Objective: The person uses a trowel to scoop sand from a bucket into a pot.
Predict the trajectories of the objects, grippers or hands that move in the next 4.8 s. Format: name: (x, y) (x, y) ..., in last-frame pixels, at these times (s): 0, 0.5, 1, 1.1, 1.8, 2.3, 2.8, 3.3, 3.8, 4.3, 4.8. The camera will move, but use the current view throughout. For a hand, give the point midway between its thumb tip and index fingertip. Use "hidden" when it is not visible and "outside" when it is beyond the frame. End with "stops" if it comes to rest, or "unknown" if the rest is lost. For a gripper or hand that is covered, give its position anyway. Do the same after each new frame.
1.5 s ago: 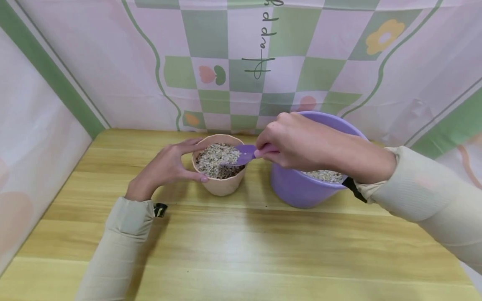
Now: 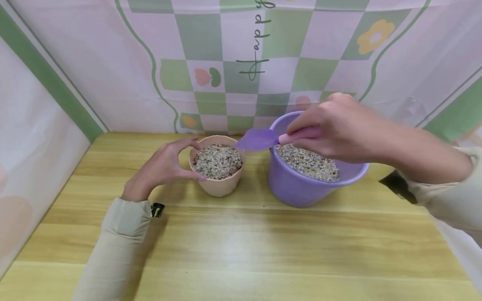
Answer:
purple trowel with pink handle: (276, 139) (317, 132) (332, 141) (335, 143) (346, 153) (349, 160) (347, 165) (344, 166) (339, 167) (334, 168) (333, 168)
left hand: (214, 165) (229, 153) (249, 149) (255, 149) (290, 155) (295, 156) (294, 160) (294, 163) stops
right hand: (297, 145) (341, 138) (356, 144) (357, 147) (368, 157) (369, 164) (365, 167) (362, 168) (355, 170) (347, 170) (347, 170)

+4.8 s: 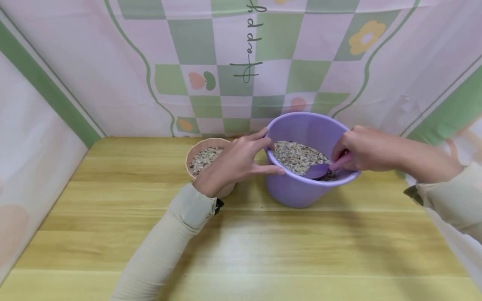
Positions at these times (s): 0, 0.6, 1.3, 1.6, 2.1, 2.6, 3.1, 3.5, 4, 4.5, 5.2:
purple trowel with pink handle: (328, 168) (324, 167) (318, 164) (317, 164) (314, 161) (312, 158) (311, 157) (311, 156) (311, 153) (312, 151) (316, 149)
right hand: (342, 170) (337, 171) (333, 167) (333, 167) (332, 165) (327, 163) (328, 161) (328, 160) (328, 158) (332, 156) (337, 153)

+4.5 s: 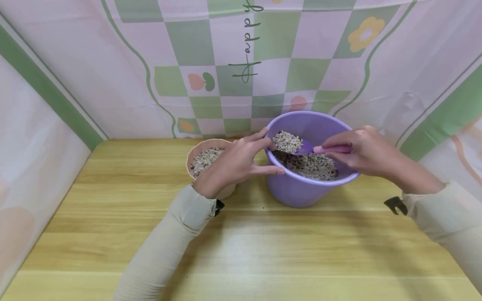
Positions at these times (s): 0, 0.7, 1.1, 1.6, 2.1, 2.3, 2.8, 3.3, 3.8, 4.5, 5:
purple trowel with pink handle: (313, 150) (316, 148) (318, 147) (321, 148) (326, 149) (327, 149) (327, 148) (324, 147) (318, 146) (293, 151) (275, 154)
left hand: (289, 164) (288, 164) (288, 164) (288, 165) (287, 165) (288, 165) (288, 163) (286, 159) (273, 157) (240, 160) (230, 166)
right hand: (332, 154) (337, 152) (342, 153) (347, 155) (352, 155) (354, 156) (359, 155) (356, 155) (348, 155) (322, 161) (298, 162)

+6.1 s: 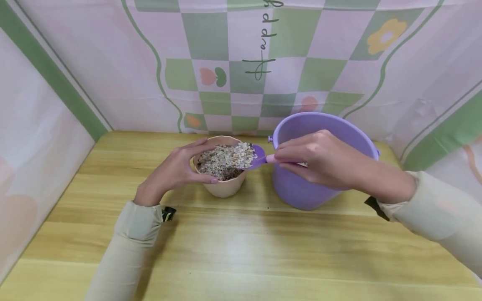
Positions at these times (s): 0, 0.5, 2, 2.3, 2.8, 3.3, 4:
purple trowel with pink handle: (266, 159) (262, 159) (255, 147) (258, 142) (285, 135) (328, 129) (355, 152)
left hand: (227, 164) (226, 164) (226, 164) (226, 163) (225, 164) (229, 164) (241, 158)
right hand: (285, 165) (282, 163) (276, 149) (280, 144) (305, 139) (355, 133) (382, 157)

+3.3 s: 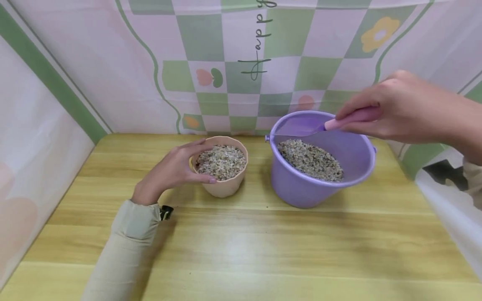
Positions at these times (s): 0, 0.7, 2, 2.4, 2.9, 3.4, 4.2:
purple trowel with pink handle: (322, 127) (351, 150) (355, 158) (354, 160) (350, 164) (343, 167) (338, 169)
left hand: (226, 163) (238, 158) (293, 154) (296, 157) stops
right hand: (348, 131) (377, 154) (372, 162) (371, 163) (366, 165) (358, 169) (354, 172)

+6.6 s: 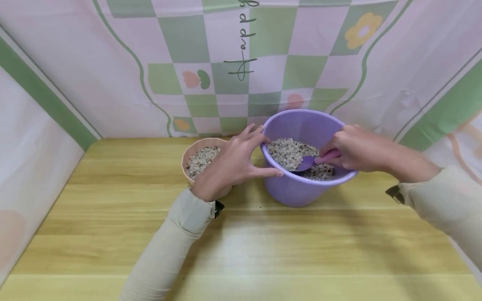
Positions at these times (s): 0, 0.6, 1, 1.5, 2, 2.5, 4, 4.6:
purple trowel with pink handle: (315, 161) (311, 157) (310, 156) (309, 155) (308, 154) (309, 151) (314, 145) (320, 145)
right hand: (331, 165) (328, 161) (327, 160) (327, 159) (328, 157) (328, 156) (335, 151) (345, 151)

